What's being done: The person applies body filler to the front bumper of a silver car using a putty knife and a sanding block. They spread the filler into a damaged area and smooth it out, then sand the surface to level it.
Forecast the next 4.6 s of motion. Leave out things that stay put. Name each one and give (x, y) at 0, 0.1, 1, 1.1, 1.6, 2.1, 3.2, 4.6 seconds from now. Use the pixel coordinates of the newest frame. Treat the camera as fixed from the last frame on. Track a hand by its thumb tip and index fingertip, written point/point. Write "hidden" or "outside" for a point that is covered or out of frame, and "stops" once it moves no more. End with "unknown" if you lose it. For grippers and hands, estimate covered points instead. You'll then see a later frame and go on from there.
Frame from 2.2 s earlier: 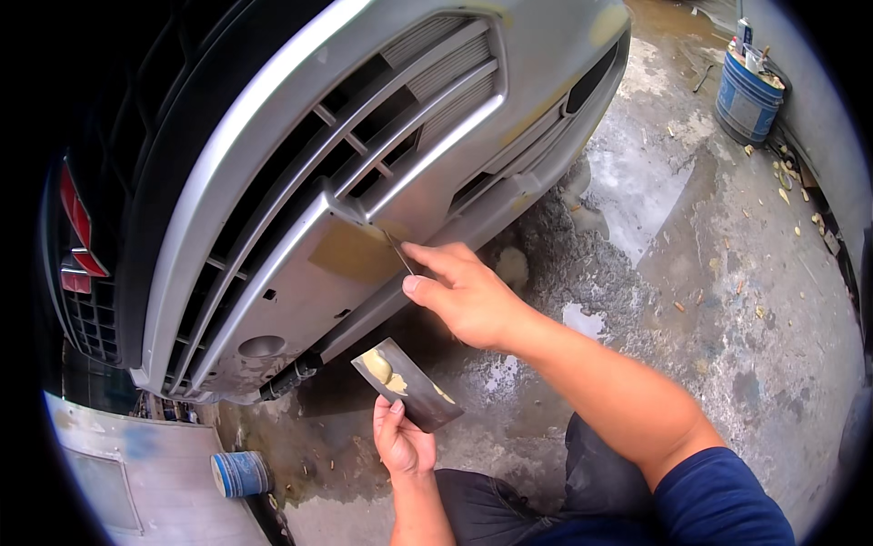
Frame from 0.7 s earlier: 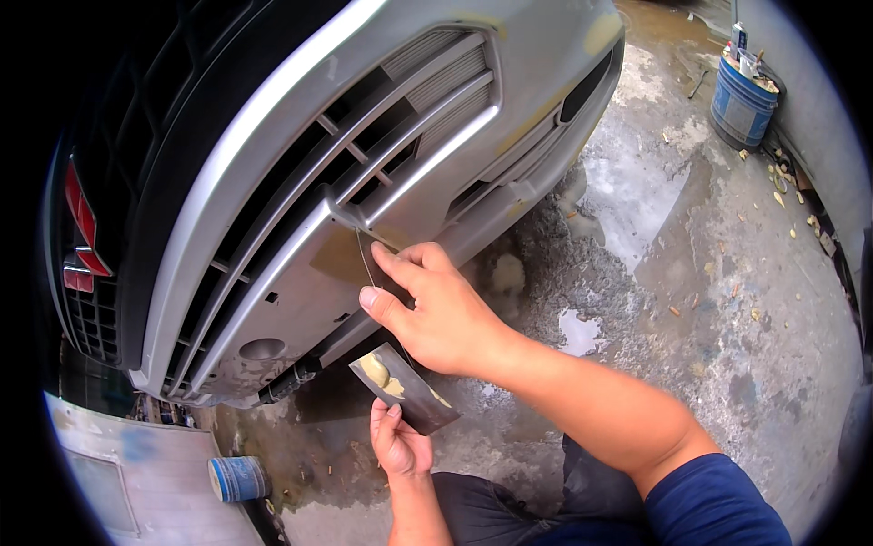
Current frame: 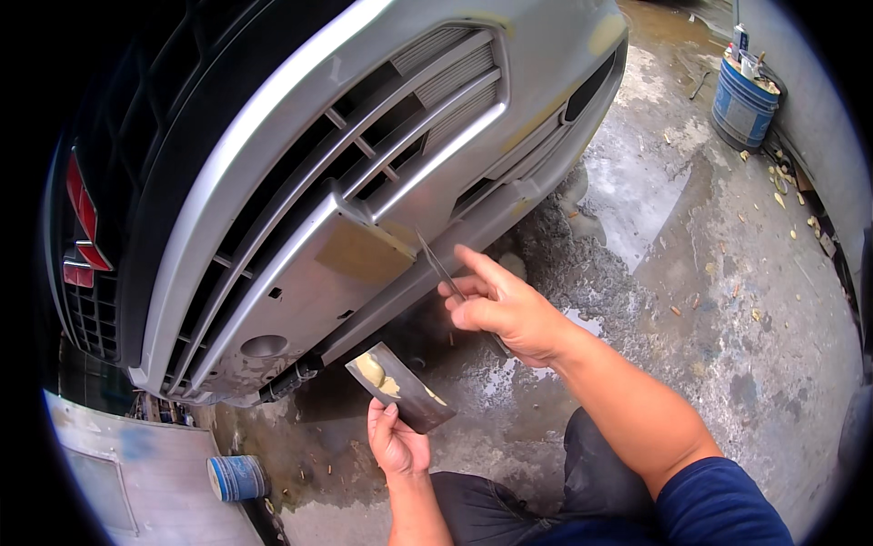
flat metal putty spreader: (453, 284) (460, 287) (406, 317) (409, 318) (453, 317) (462, 360) (440, 371) (461, 198)
left hand: (391, 408)/(386, 376) (390, 408)/(385, 377) (384, 411)/(378, 388) (384, 409)/(381, 390) (382, 412)/(378, 386) (391, 412)/(381, 398) (397, 410)/(388, 392) (396, 410)/(391, 395)
right hand: (456, 314)/(451, 257) (463, 332)/(447, 267) (412, 354)/(395, 274) (417, 353)/(402, 275) (451, 353)/(449, 282) (471, 396)/(452, 362) (459, 400)/(432, 376) (462, 237)/(434, 231)

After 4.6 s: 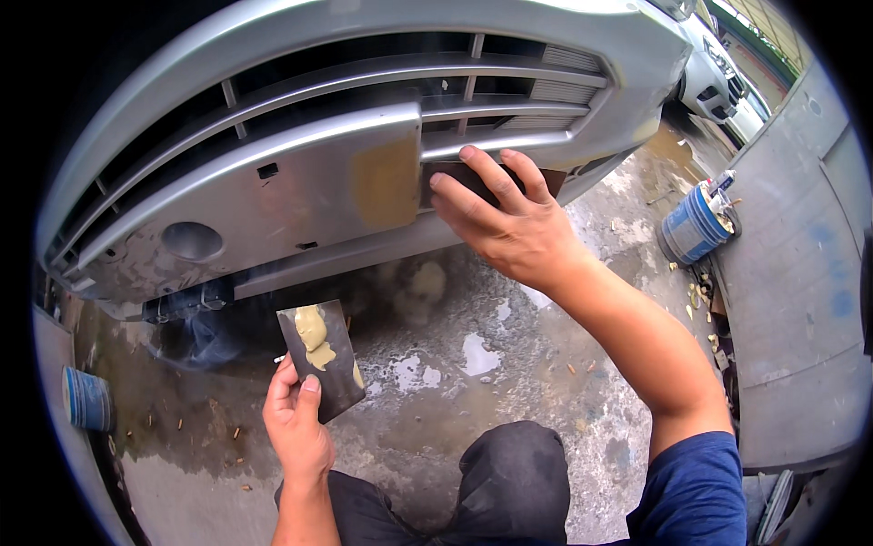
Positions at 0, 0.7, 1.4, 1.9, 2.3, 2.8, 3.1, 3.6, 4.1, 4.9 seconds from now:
flat metal putty spreader: (491, 187) (497, 194) (506, 190) (503, 185) (499, 171) (502, 163) (506, 161) (489, 237) (451, 321) (492, 210)
right hand: (469, 222)/(448, 203) (466, 229)/(454, 208) (473, 227)/(460, 202) (476, 220)/(454, 204) (468, 210)/(453, 190) (469, 202)/(456, 184) (475, 203)/(461, 184) (494, 289)/(473, 246) (455, 362)/(441, 328) (473, 250)/(472, 199)

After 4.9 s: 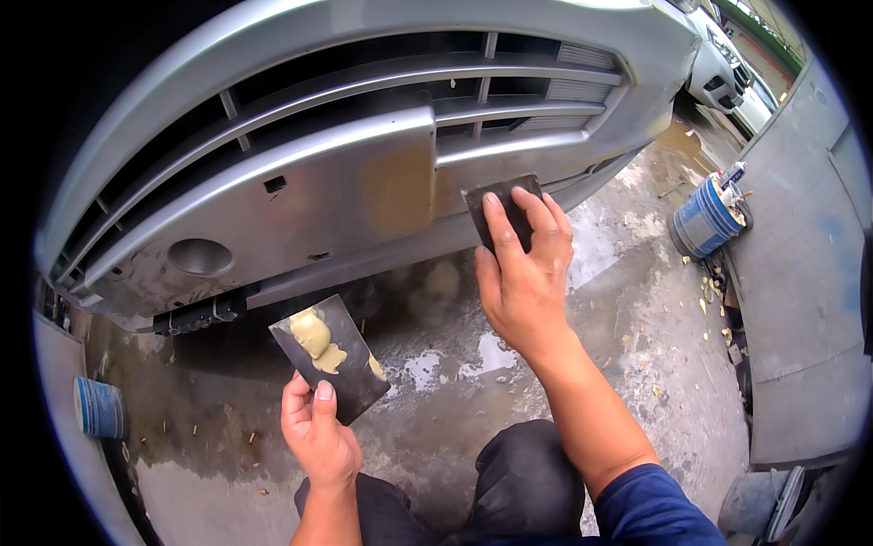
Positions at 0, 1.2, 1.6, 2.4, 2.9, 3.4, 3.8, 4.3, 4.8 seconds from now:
flat metal putty spreader: (507, 214) (488, 203) (486, 218) (514, 204) (508, 215) (516, 213) (506, 203) (531, 211) (512, 199)
right hand: (489, 255)/(487, 204) (472, 236)/(459, 190) (474, 246)/(458, 214) (489, 239)/(468, 215) (483, 247)/(466, 227) (488, 248)/(476, 228) (483, 237)/(463, 221) (506, 240)/(488, 221) (484, 234)/(464, 216)

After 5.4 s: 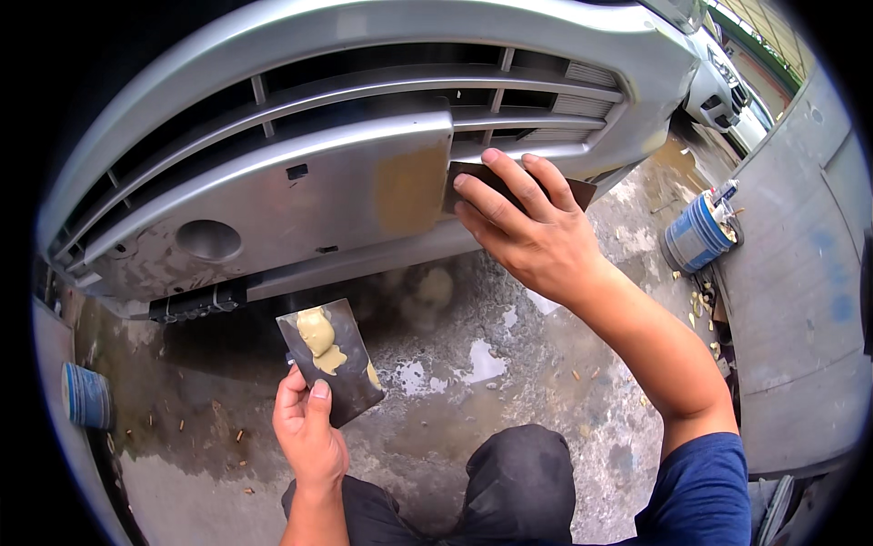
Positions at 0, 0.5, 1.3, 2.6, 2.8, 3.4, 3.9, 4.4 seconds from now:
metal plate with yellow filler: (331, 360) (330, 363) (354, 363) (349, 366) (353, 371) (349, 368) (337, 369) hidden
flat metal putty spreader: (517, 191) (535, 199) (438, 382) (443, 363) (440, 358) (433, 367) (421, 367) hidden
left hand: (321, 383)/(314, 365) (319, 386)/(313, 366) (331, 389)/(330, 369) (328, 393)/(332, 355) (334, 398)/(337, 362) (324, 388)/(326, 367) (313, 386)/(316, 362) unknown
right hand: (490, 227)/(470, 210) (511, 237)/(492, 215) (454, 417)/(431, 373) (453, 366)/(440, 341) (449, 366)/(438, 346) (456, 396)/(432, 380) (476, 246)/(463, 180) (490, 231)/(481, 160)

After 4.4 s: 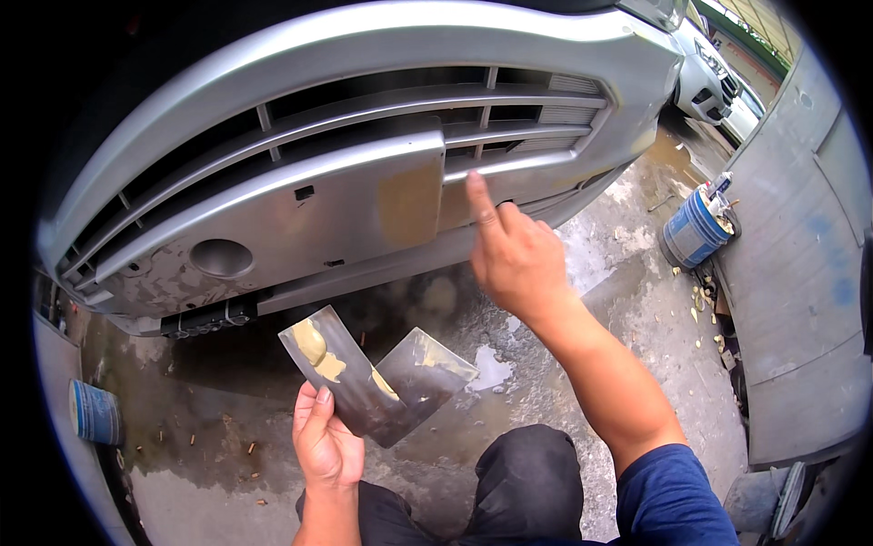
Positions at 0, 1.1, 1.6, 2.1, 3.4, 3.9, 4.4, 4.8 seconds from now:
metal plate with yellow filler: hidden (337, 377) (334, 374) (383, 356) (516, 363) (522, 374) (516, 352) (453, 355)
flat metal putty spreader: hidden (412, 373) (408, 369) (474, 351) (602, 326) (579, 344) (577, 319) (559, 304)
cigarette: hidden hidden hidden hidden (477, 333) (493, 333) (476, 332) (414, 336)
right hand: (486, 238)/(474, 172) (457, 274)/(469, 213) (434, 339)/(428, 291) (496, 349)/(482, 359) (613, 338)/(611, 304) (596, 371)/(579, 353) (576, 357)/(578, 333) (554, 334)/(558, 307)

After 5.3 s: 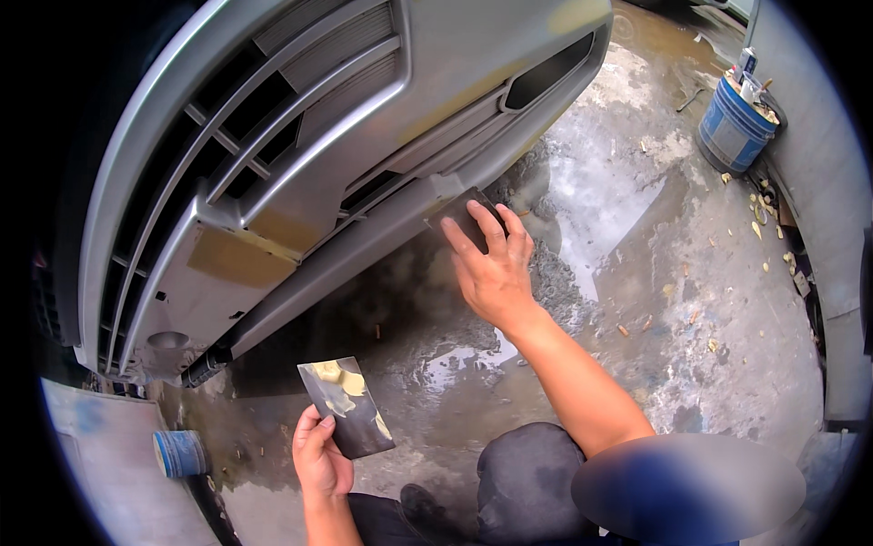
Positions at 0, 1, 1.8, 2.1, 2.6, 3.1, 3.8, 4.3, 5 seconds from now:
metal plate with yellow filler: (346, 405) (358, 406) (359, 406) (359, 405) (360, 402) (360, 400) (364, 396) (361, 384) (354, 375)
flat metal putty spreader: (464, 221) (464, 218) (463, 217) (460, 214) (456, 207) (463, 214) (461, 211) (435, 262) (465, 206)
left hand: (329, 421)/(330, 404) (339, 421)/(341, 402) (339, 419)/(340, 401) (340, 418)/(341, 400) (339, 416)/(342, 399) (340, 414)/(342, 397) (343, 411)/(345, 391) (348, 401)/(345, 376) (342, 390)/(340, 367)
right hand: (464, 256)/(448, 226) (462, 252)/(443, 225) (460, 260)/(452, 221) (462, 255)/(448, 217) (458, 251)/(446, 209) (467, 251)/(458, 216) (465, 241)/(460, 209) (451, 314)/(438, 268) (459, 244)/(459, 197)

